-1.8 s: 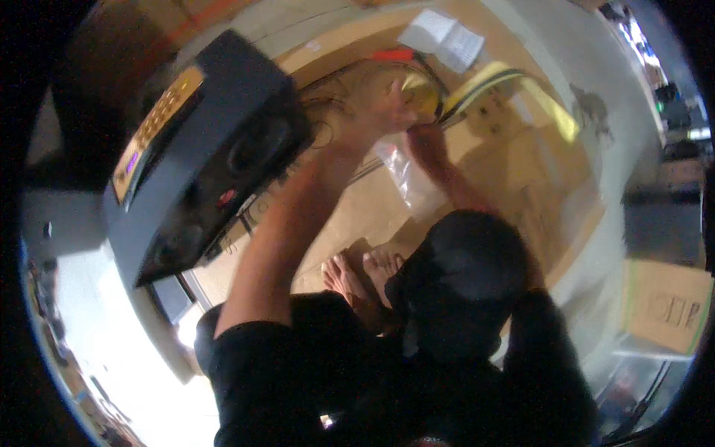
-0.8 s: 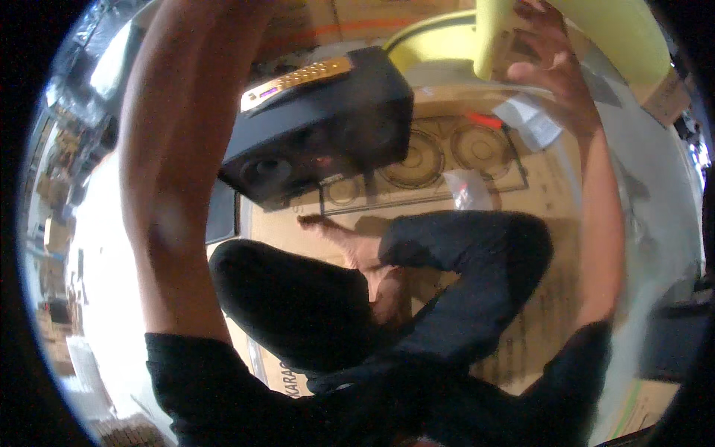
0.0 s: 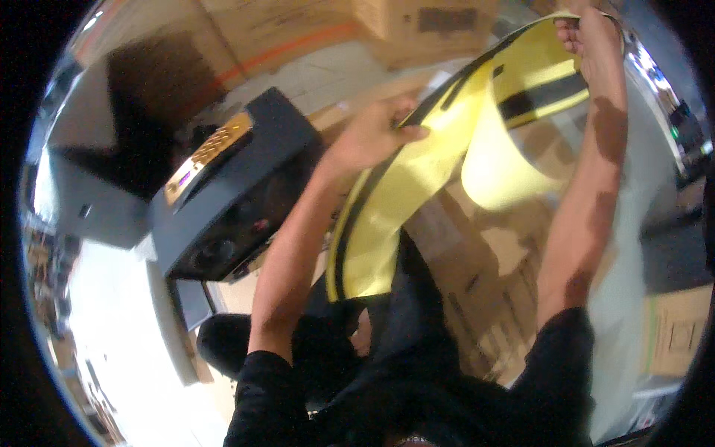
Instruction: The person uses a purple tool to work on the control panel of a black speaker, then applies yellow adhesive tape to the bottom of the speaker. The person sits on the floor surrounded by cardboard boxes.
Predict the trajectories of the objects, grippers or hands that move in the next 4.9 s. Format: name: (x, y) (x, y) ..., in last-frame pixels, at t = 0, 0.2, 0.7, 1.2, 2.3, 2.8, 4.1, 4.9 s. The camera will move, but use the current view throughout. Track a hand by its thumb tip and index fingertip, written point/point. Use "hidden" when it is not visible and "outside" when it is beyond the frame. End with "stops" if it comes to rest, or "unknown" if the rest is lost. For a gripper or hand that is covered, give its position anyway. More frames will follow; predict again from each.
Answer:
wide yellow backing sheet with black strips: (514, 151) (542, 184) (452, 199) (465, 222) (412, 224) (271, 276) (247, 259) (247, 251)
long narrow yellow backing sheet: (402, 179) (404, 209) (342, 165) (316, 201) stops
black adhesive foam strip: hidden hidden hidden (459, 183) (405, 202) (214, 250) (193, 240) (206, 229)
left hand: (423, 132)/(423, 118) (430, 185)/(430, 170) (423, 173)/(426, 161) (449, 181)/(448, 175) (359, 209)/(357, 200) (195, 265)/(191, 264) (181, 257)/(175, 264) (192, 242)/(175, 255)
right hand: (570, 2)/(559, 12) (543, 65)/(543, 82) (460, 203)/(462, 189) (457, 171)/(459, 180) (427, 205)/(420, 182) (236, 228)/(246, 220) (215, 219)/(229, 208) (226, 219)/(234, 201)

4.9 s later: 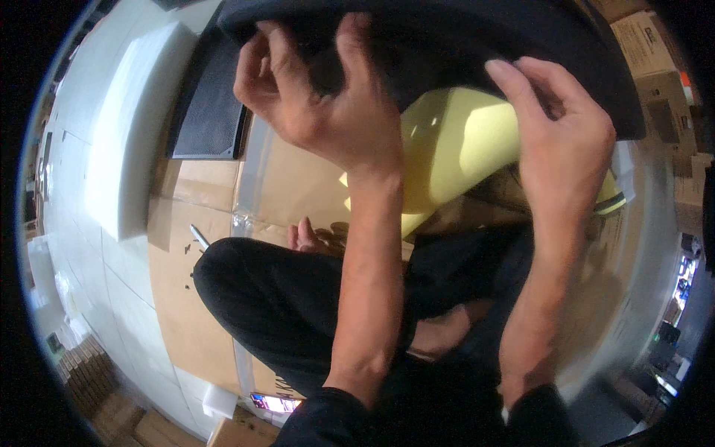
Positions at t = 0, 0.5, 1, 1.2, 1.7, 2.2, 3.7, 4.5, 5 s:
wide yellow backing sheet with black strips: (458, 145) (455, 146) (459, 155) (460, 156) (489, 158) (530, 184) (536, 222) (612, 258) (612, 258)
black adhesive foam strip: (430, 34) (452, 33) (467, 36) (476, 38) (516, 60) (547, 79) (570, 192) (560, 78) (553, 74)
left hand: (352, 22)/(274, 16) (374, 18)/(267, 12) (428, 31)/(273, 12) (441, 36)/(276, 8) (480, 52)/(308, 9) (497, 64)/(332, 4) (552, 153)/(539, 133) (457, 31)/(471, 0) (460, 32)/(469, 0)
right hand: (497, 66)/(520, 60) (507, 64)/(526, 75) (520, 64)/(521, 69) (523, 63)/(527, 75) (541, 93)/(552, 92) (578, 126)/(588, 109) (580, 309)/(588, 291) (601, 119)/(596, 106) (591, 107)/(588, 99)

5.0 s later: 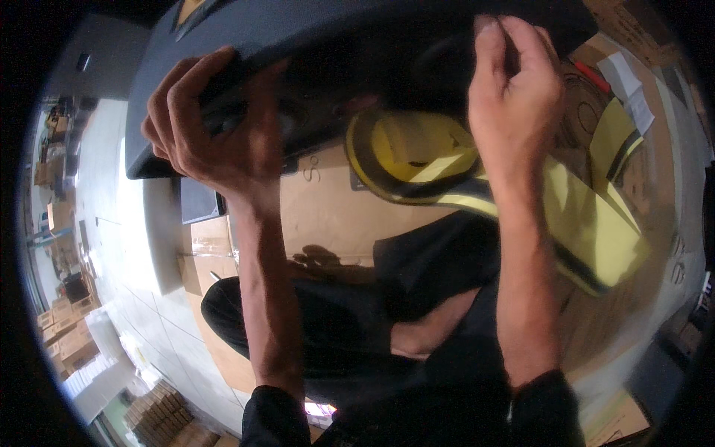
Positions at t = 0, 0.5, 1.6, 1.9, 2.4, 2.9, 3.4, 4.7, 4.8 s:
wide yellow backing sheet with black strips: (475, 184) (475, 184) (475, 184) (475, 184) (475, 184) (475, 184) (586, 221) (507, 268) (502, 268)
black adhesive foam strip: (385, 28) (406, 24) (583, 35) (587, 30) (597, 29) (582, 38) (575, 68) hidden hidden
left hand: (265, 68)/(229, 54) (326, 46)/(289, 26) (558, 10)/outside (565, 13)/outside (582, 15)/outside (566, 26)/outside (569, 22)/outside (438, 272)/(440, 244) (437, 262)/(439, 236)
right hand: (484, 29)/(484, 21) (493, 25)/(503, 38) (594, 33)/(602, 37) (595, 35)/(592, 36) (605, 41)/(601, 45) (588, 42)/(586, 50) (599, 174)/(592, 165) (542, 295)/(543, 282) (541, 297)/(540, 287)

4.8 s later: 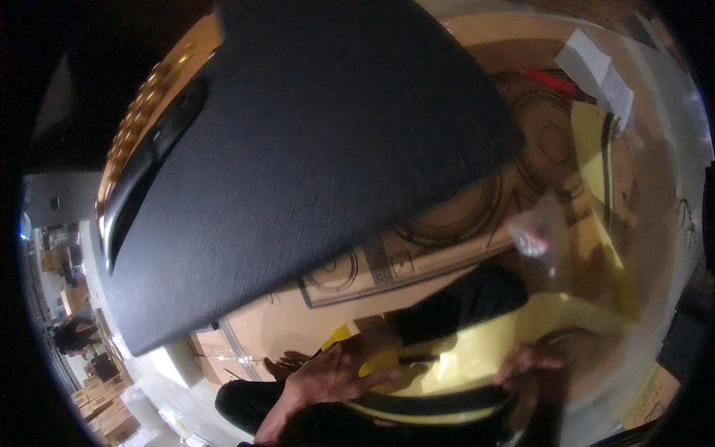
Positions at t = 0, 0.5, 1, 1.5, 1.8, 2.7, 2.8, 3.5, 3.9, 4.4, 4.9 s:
wide yellow backing sheet with black strips: (464, 363) (448, 370) (436, 334) (445, 348) (526, 345) (486, 348) (486, 334) (619, 243) (627, 263) stops
black adhesive foam strip: hidden hidden hidden hidden hidden outside outside (127, 428) (205, 416) (274, 278) (260, 265)
left hand: (394, 371)/(399, 339) (413, 255)/(417, 218) (300, 368)/(288, 338) (392, 421)/(376, 379) (448, 441)/(444, 407) outside outside unknown
right hand: (509, 384)/(506, 376) (522, 391)/(524, 383) (450, 399)/(443, 384) (441, 363)/(454, 320) (602, 302)/(633, 230) (465, 425)/(476, 384) (497, 375)/(488, 364) (666, 288)/(666, 260) (238, 405)/(199, 369) (321, 269)/(329, 250) (301, 242)/(316, 226)

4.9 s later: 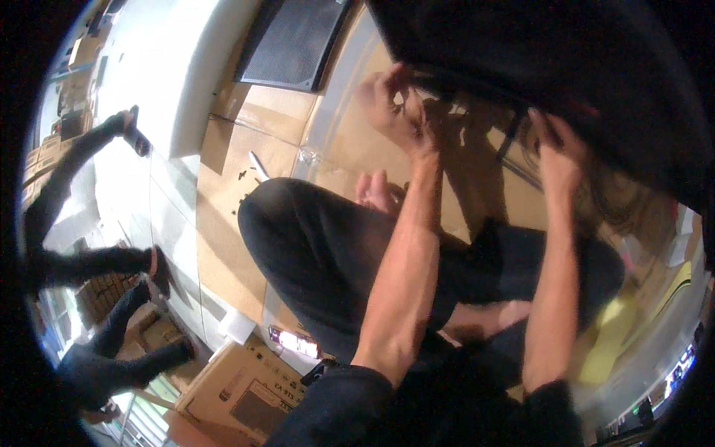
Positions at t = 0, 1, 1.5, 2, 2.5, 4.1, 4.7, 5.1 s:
black adhesive foam strip: (469, 86) (478, 88) (506, 100) (521, 106) (547, 116) (606, 149) (617, 156) (616, 154)
left hand: (408, 70)/(401, 69) (395, 61)/(385, 71) (433, 74)/(423, 67) (455, 84)/(457, 75) (529, 107)/(518, 103) (594, 138)/(589, 141) (611, 149)/(602, 148) (612, 149)/(599, 149)
right hand: (531, 114)/(540, 114) (538, 113)/(555, 115) (560, 128)/(568, 125) (566, 126)/(576, 128) (563, 123)/(573, 130) (613, 157)/(618, 155) (616, 163)/(626, 160) (616, 159)/(622, 162)

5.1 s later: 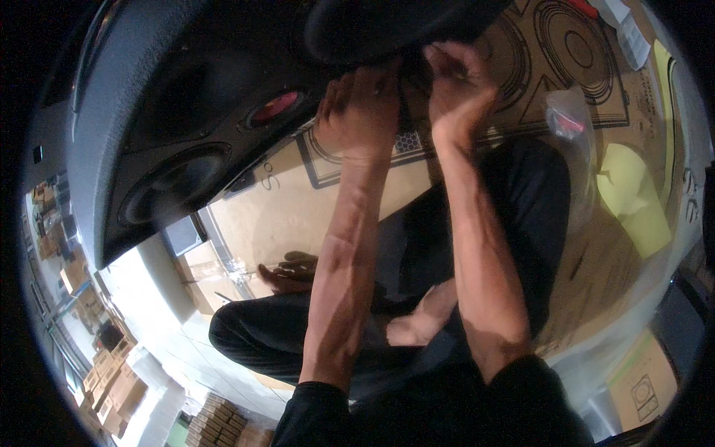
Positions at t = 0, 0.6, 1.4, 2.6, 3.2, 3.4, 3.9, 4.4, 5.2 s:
wide yellow backing sheet with black strips: (631, 198) (631, 198) (631, 198) (631, 198) (622, 205) (634, 204) (688, 306) (671, 301) (653, 270)
black adhesive foam strip: (412, 54) (433, 56) (418, 59) (430, 53) hidden hidden hidden hidden hidden
left hand: (392, 61)/(380, 79) (420, 58)/(410, 61) (404, 64)/(394, 69) (408, 53)/(392, 60) (569, 185)/(591, 167) (613, 172)/(638, 153) (667, 318)/(689, 269) (664, 322)/(688, 283) (634, 275)/(638, 269)
right hand: (428, 54)/(436, 48) (508, 67)/(517, 56) (440, 61)/(437, 44) (452, 44)/(464, 41) (594, 204)/(606, 187) (630, 219)/(646, 205) unknown

